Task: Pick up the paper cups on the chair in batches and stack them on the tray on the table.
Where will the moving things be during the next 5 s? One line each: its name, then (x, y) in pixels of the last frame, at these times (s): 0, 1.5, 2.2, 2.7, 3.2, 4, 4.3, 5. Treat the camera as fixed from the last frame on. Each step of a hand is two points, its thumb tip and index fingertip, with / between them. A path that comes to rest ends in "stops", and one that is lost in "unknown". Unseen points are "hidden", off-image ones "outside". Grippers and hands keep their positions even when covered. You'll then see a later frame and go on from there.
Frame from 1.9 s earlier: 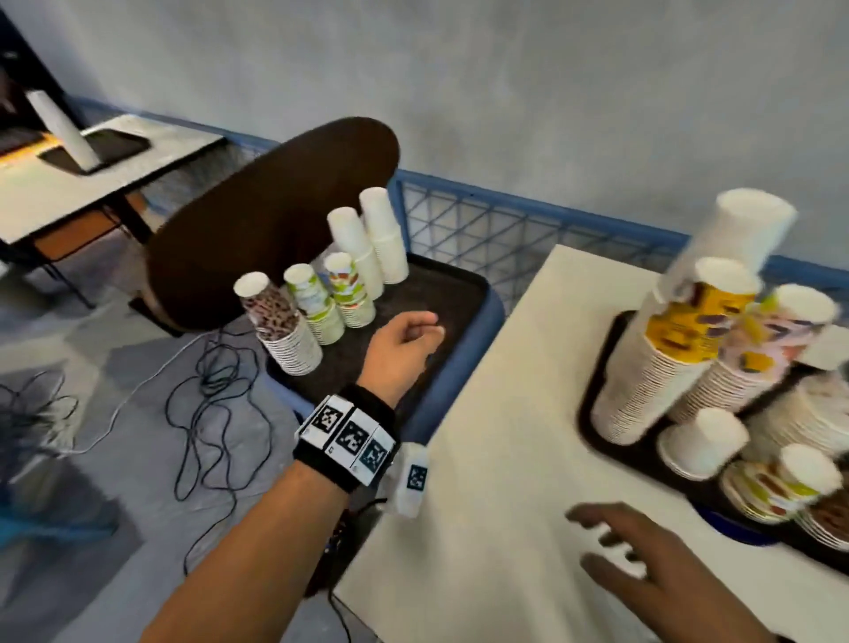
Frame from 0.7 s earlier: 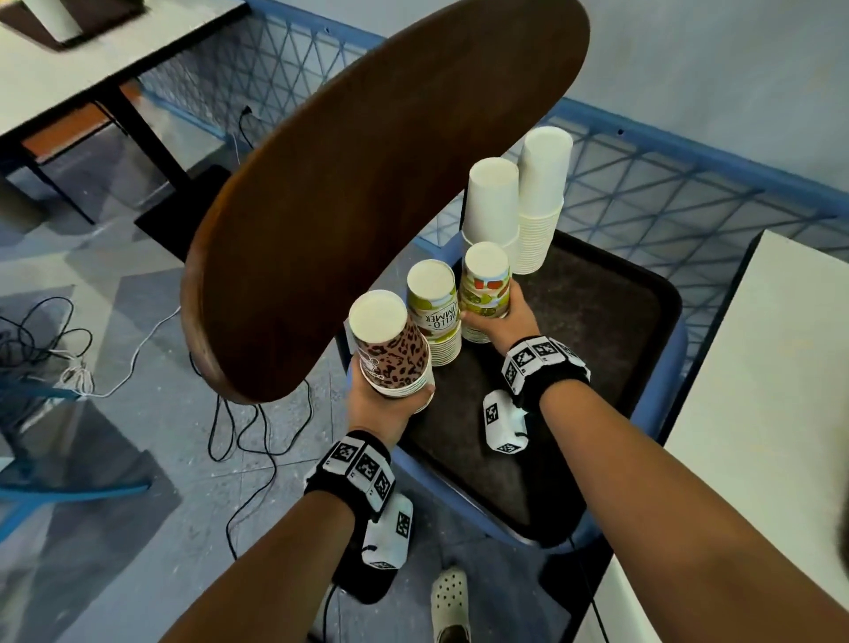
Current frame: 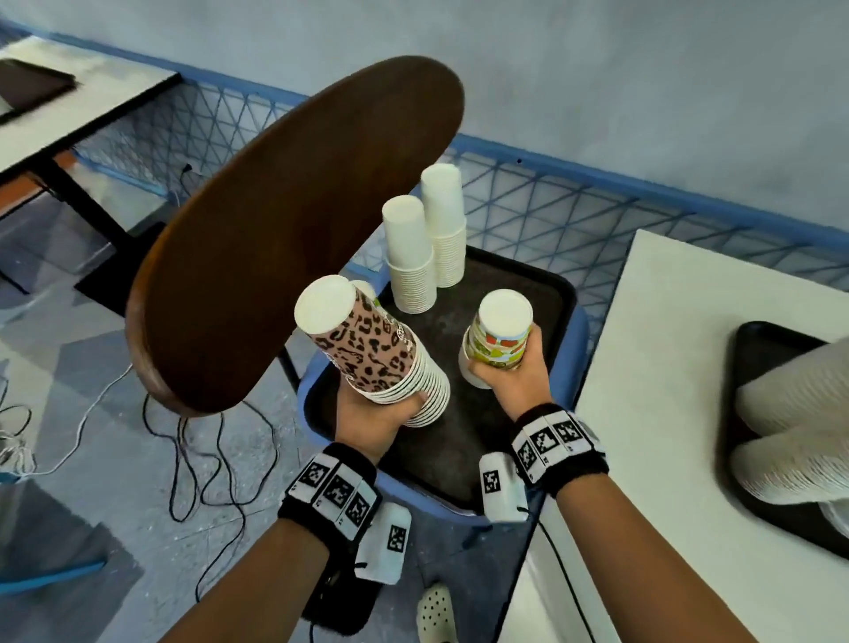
leopard-print paper cup stack: (374, 353) outside outside outside outside stops
colorful fruit-print paper cup stack: (497, 337) outside outside outside outside outside stops
green Hello Summer paper cup stack: (365, 292) (365, 292) (365, 292) (365, 292) (365, 292) (365, 292) (365, 292) (362, 327)
left hand: (430, 396)/(387, 356) outside outside outside unknown
right hand: (459, 367)/(504, 321) outside outside outside unknown

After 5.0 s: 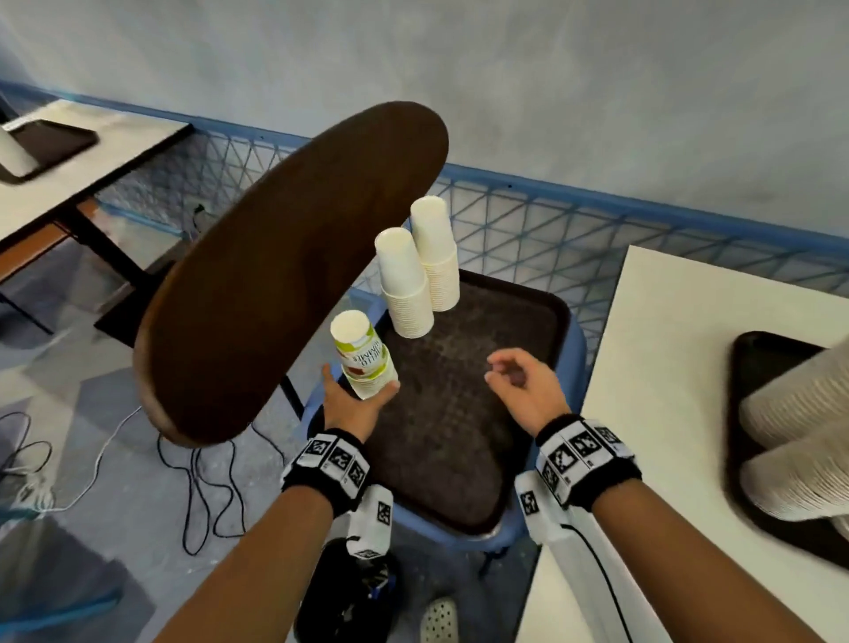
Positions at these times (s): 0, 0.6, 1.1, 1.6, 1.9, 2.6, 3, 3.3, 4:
green Hello Summer paper cup stack: (362, 354) (369, 349) (361, 348) (364, 346) (362, 349) (406, 342) (584, 382) (727, 510) outside
white paper cup stack: (403, 282) (407, 280) (403, 292) (412, 306) (402, 307) (491, 319) (774, 428) outside outside
left hand: (396, 379)/(326, 361) (396, 372)/(361, 350) (393, 372)/(363, 345) (391, 371)/(364, 347) (392, 375)/(362, 346) (429, 383)/(414, 343) (630, 468)/(602, 389) outside/(744, 512) outside
right hand: (484, 378)/(485, 365) (383, 299)/(417, 264) (375, 312)/(404, 278) (383, 326)/(414, 286) (375, 333)/(403, 290) (458, 344)/(499, 305) (703, 475)/(795, 412) outside outside

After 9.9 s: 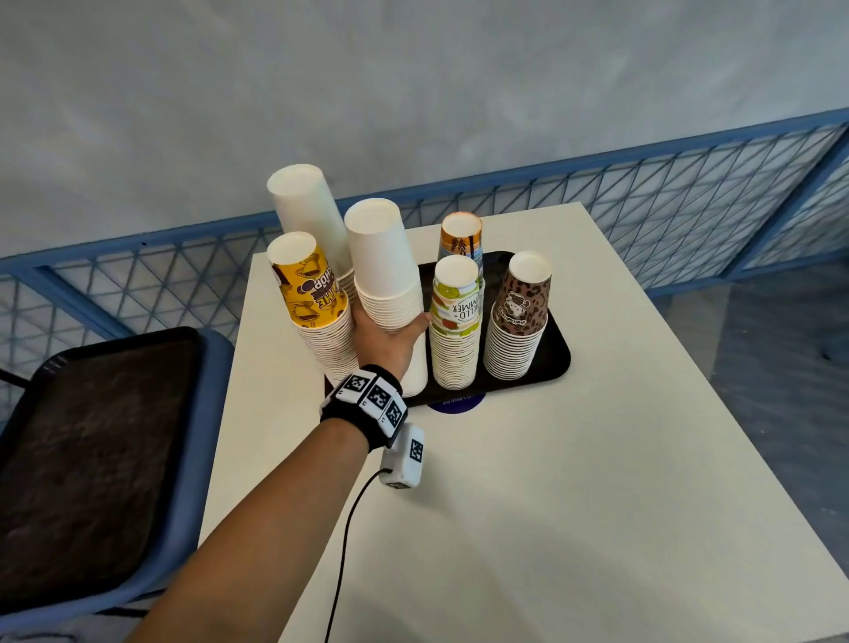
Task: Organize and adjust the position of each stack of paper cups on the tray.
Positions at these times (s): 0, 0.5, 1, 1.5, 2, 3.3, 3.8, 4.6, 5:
leopard-print paper cup stack: (517, 317) (517, 317) (517, 316) (514, 324) (524, 305) (475, 327) stops
green Hello Summer paper cup stack: (456, 316) (456, 316) (457, 312) (461, 305) (463, 285) (451, 259) stops
white paper cup stack: hidden hidden (371, 297) (371, 297) (371, 297) (380, 283) (379, 284) (380, 275) (384, 267)
orange and blue palm-print cup stack: (462, 243) (462, 243) (462, 243) (462, 243) (462, 243) (462, 243) (468, 233) (503, 253) (519, 274)

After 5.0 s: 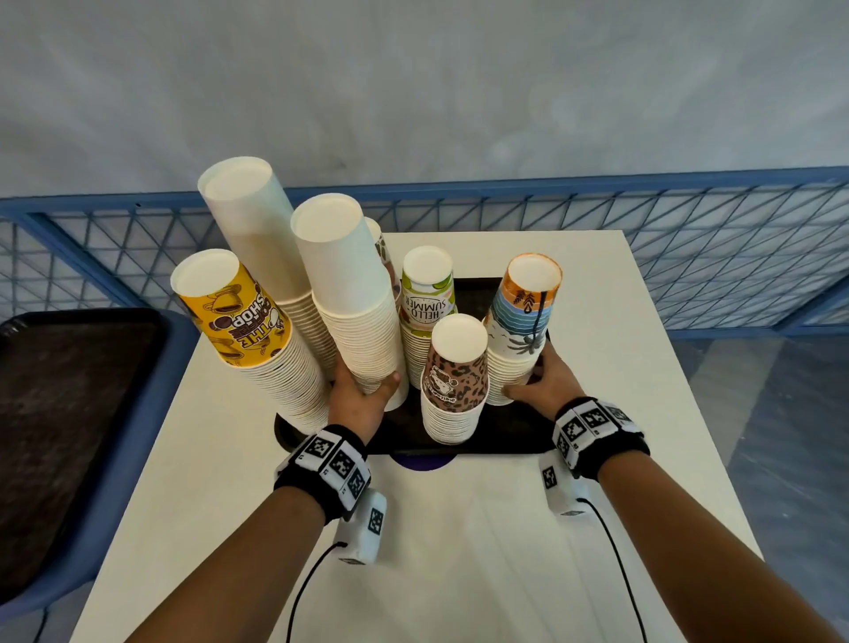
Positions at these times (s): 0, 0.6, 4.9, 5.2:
leopard-print paper cup stack: (455, 379) (437, 367) (440, 366) (443, 361)
green Hello Summer paper cup stack: (427, 302) (427, 302) hidden (519, 272)
white paper cup stack: (352, 294) (352, 296) (408, 249) (416, 246)
orange and blue palm-print cup stack: (517, 327) (435, 368) stops
left hand: (396, 374)/(355, 346) (472, 412)/(424, 362) (428, 363)/(402, 328) (453, 412)/(413, 339)
right hand: (501, 391)/(519, 338) (445, 431)/(459, 381) unknown

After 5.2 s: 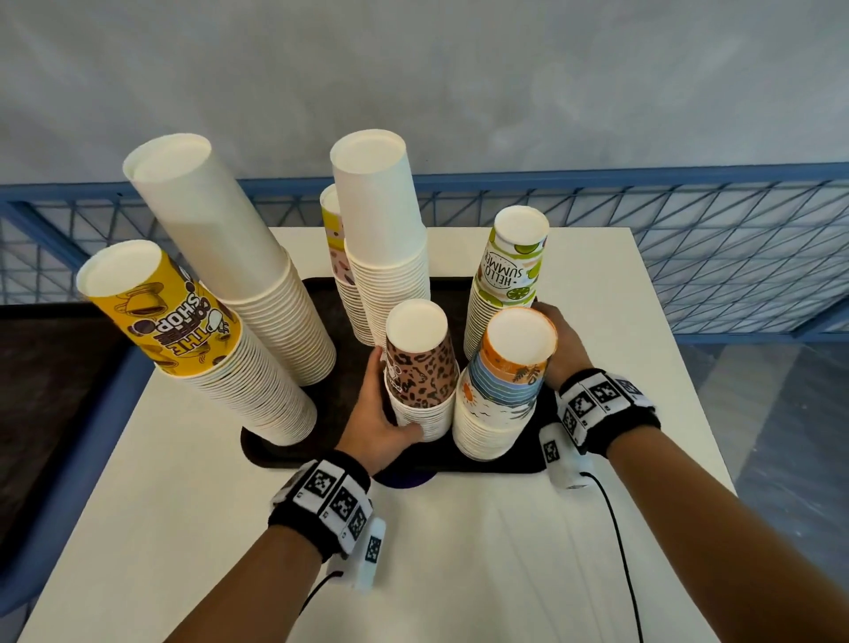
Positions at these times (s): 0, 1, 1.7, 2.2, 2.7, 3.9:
leopard-print paper cup stack: (421, 370) (330, 369) stops
green Hello Summer paper cup stack: (508, 272) (503, 289) (502, 284) (507, 335) (506, 365) (506, 365)
orange and blue palm-print cup stack: (501, 384) (501, 384) (501, 384) (501, 384) (501, 384) (399, 369)
yellow printed paper cup stack: (196, 347) (196, 347) (196, 347) (196, 347) (196, 347) (217, 325)
left hand: (430, 427)/(389, 344) (371, 456)/(345, 445) (504, 352)/(459, 319) (539, 370)/(477, 333) (408, 438)/(356, 420) (284, 379)/(224, 338)
right hand: (519, 341)/(524, 307) (456, 433)/(465, 372) (477, 341)/(509, 291) (485, 396)/(499, 350) (492, 438)/(535, 404) (370, 430)/(412, 363)

